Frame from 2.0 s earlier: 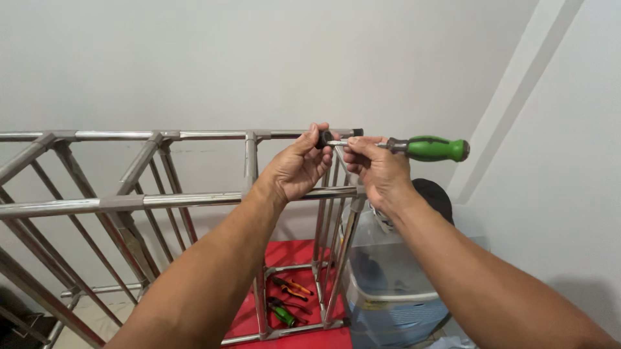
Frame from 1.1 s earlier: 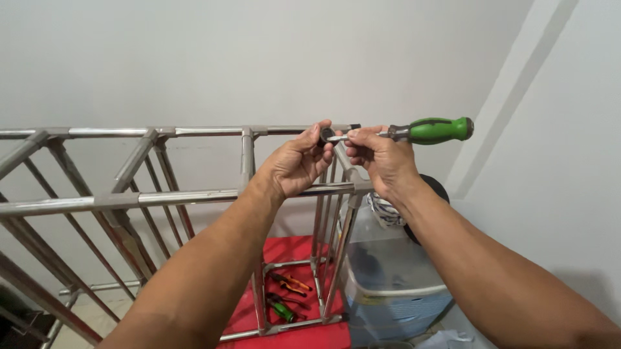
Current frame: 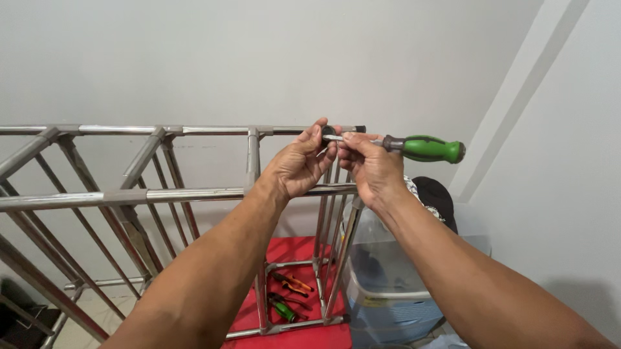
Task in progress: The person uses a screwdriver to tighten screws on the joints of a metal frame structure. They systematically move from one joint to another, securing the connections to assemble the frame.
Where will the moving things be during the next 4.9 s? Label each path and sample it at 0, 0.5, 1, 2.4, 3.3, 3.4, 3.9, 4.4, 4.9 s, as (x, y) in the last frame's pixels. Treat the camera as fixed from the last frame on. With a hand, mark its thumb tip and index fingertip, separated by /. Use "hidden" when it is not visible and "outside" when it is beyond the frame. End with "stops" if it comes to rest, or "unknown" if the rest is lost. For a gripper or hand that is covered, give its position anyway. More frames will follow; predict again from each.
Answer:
large green-handled screwdriver: (402, 145) (409, 128) (405, 118) (412, 129) (411, 141) (412, 141) (408, 143) (412, 144) (405, 149)
left hand: (319, 128)/(326, 121) (317, 131)/(332, 127) (321, 130)/(334, 129) (321, 130)/(336, 130) (320, 131)/(329, 128) stops
right hand: (350, 137)/(351, 137) (354, 131)/(360, 129) (347, 128)/(358, 122) (355, 133)/(354, 134) (353, 137)/(359, 137) stops

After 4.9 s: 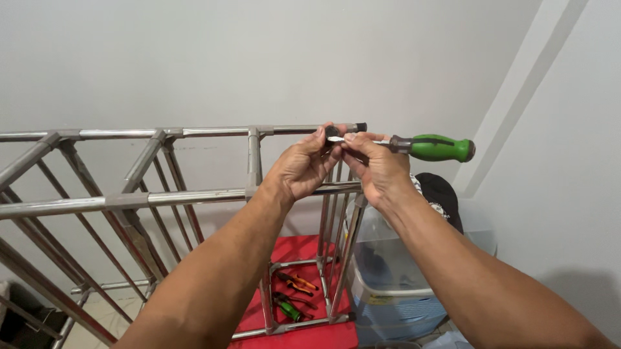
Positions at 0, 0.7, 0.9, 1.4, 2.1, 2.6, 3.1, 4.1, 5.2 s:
large green-handled screwdriver: (408, 146) (411, 144) (418, 145) (409, 145) (413, 147) (414, 139) (411, 140) (416, 140) (424, 134)
black rubber end cap: (332, 134) (332, 133) (331, 135) (334, 137) (336, 138) (336, 141) (338, 142) (340, 142) (344, 146)
left hand: (321, 129)/(332, 125) (321, 129)/(331, 123) (318, 125)/(328, 125) (324, 129)/(332, 126) (324, 127)/(338, 130) (330, 127)/(340, 130) (332, 131)/(339, 129) (335, 133)/(347, 131) (339, 137)/(349, 136)
right hand: (353, 137)/(364, 135) (355, 135)/(361, 135) (361, 136)/(369, 135) (354, 138)/(366, 135) (357, 133)/(371, 132) (357, 133)/(369, 131) (355, 133)/(368, 131) (362, 135)/(371, 130) (366, 133)/(376, 130)

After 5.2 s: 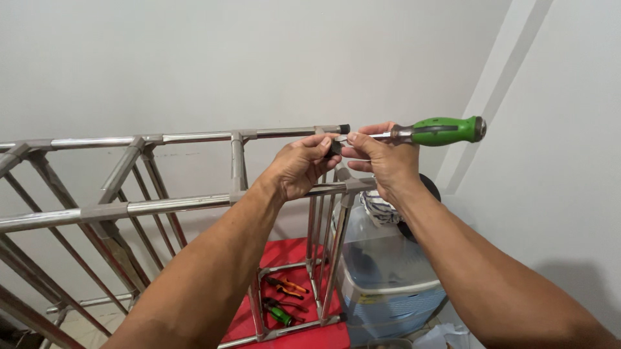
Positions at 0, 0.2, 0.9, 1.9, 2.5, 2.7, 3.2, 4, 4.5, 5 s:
large green-handled screwdriver: (411, 134) (412, 135) (415, 137) (406, 138) (424, 147) (416, 140) (415, 139) (399, 140) (416, 129) (398, 131)
black rubber end cap: (334, 147) (334, 147) (333, 145) (333, 146) (317, 142) (318, 144) (310, 148) (323, 141) (328, 140) (333, 143)
left hand: (328, 139)/(338, 138) (328, 138)/(338, 136) (326, 137)/(337, 134) (327, 136)/(339, 132) (306, 125)/(320, 136) (312, 125)/(327, 136) (307, 125)/(318, 137) (311, 124)/(328, 128) (316, 132)/(336, 133) (323, 136)/(335, 133)
right hand: (354, 134)/(364, 131) (355, 134)/(365, 131) (359, 132)/(369, 127) (350, 137)/(360, 132) (369, 138)/(374, 137) (363, 130)/(362, 132) (362, 133)/(362, 135) (346, 139)/(349, 139) (370, 120)/(366, 134) (351, 121)/(356, 137)

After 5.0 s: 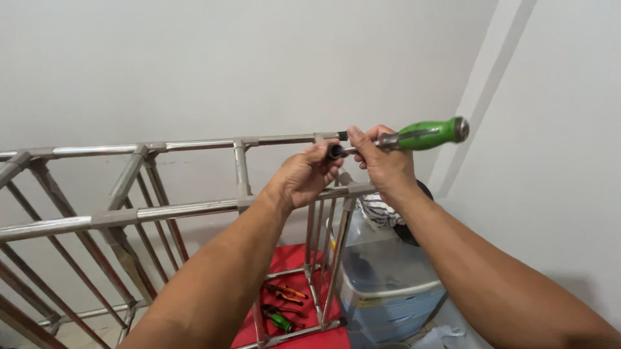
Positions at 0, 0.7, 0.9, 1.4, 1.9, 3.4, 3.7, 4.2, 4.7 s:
large green-handled screwdriver: (398, 141) (402, 138) (403, 138) (398, 138) (374, 145) (395, 177) (392, 178) (387, 176) (386, 176)
black rubber end cap: (334, 152) (338, 157) (336, 156) (343, 155) (354, 150) (380, 185) (379, 188) (374, 186) (372, 188)
left hand: (324, 144)/(335, 142) (333, 146)/(343, 149) (329, 147)/(341, 147) (338, 149)/(346, 151) (347, 146)/(351, 152) (367, 189)/(367, 191) (363, 199)/(356, 182) (366, 199)/(330, 179) (376, 196)/(324, 191)
right hand: (352, 131)/(357, 146) (357, 133)/(360, 150) (379, 132)/(375, 153) (376, 144)/(368, 142) (356, 152)/(362, 154) (388, 186)/(384, 184) (385, 190)/(380, 185) (379, 191)/(376, 184) (378, 191)/(377, 184)

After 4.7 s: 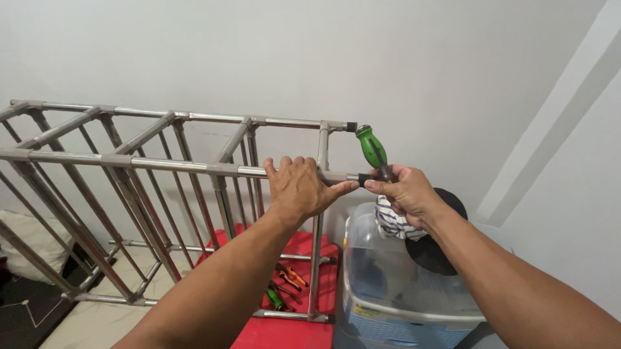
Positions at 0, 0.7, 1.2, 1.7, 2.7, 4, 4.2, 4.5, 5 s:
large green-handled screwdriver: (382, 169) (382, 169) (385, 170) (379, 172) (378, 171) (382, 170) (388, 168) (394, 169) (384, 131)
left hand: (358, 188)/(310, 176) (359, 190)/(314, 180) (358, 189)/(316, 180) (359, 190)/(317, 181) (357, 190)/(318, 181) (353, 177)/(316, 186) (338, 164)/(313, 174) (334, 160)/(314, 159) (338, 126)/(327, 109)
right hand: (369, 183)/(373, 177) (374, 179)/(373, 177) (372, 189)/(372, 176) (370, 180)/(371, 183) (370, 173)/(368, 181) (380, 155)/(376, 173) (385, 150)/(375, 164) (385, 152)/(386, 161) (364, 123)/(375, 128)

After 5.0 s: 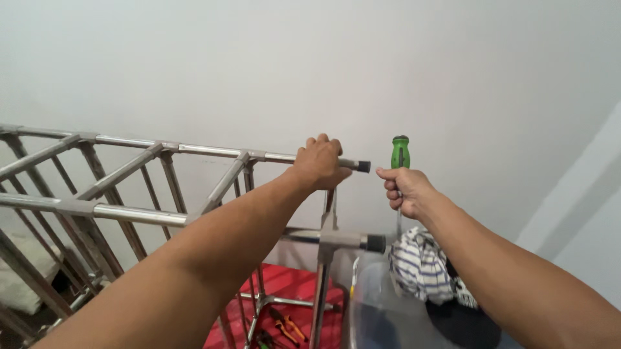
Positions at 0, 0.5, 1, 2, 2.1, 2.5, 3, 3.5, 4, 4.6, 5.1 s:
large green-handled screwdriver: (400, 179) (392, 166) (389, 162) (390, 162) (392, 165) (390, 162) (390, 163) (398, 164) (404, 158) (406, 154) (406, 152)
black rubber end cap: (364, 167) (364, 167) (375, 165) (374, 164) (375, 167) (376, 167) (379, 169) (385, 168) (392, 162) (395, 155) (390, 147)
left hand: (348, 174)/(336, 153) (360, 164)/(350, 159) (369, 163)/(353, 158) (368, 164)/(361, 154) (368, 166)/(362, 157) (368, 168)/(361, 158) (370, 168)/(360, 159) (371, 166)/(361, 160) (371, 158)/(360, 161) (365, 138)/(355, 152) (382, 151)/(379, 137)
right hand: (377, 169)/(389, 175) (376, 146)/(374, 166) (371, 151)/(376, 160) (373, 149)/(378, 163) (377, 144)/(381, 165) (372, 151)/(375, 161) (375, 156)/(376, 163) (385, 156)/(385, 161) (402, 152)/(392, 153) (407, 147)/(394, 148) (401, 143)/(389, 143)

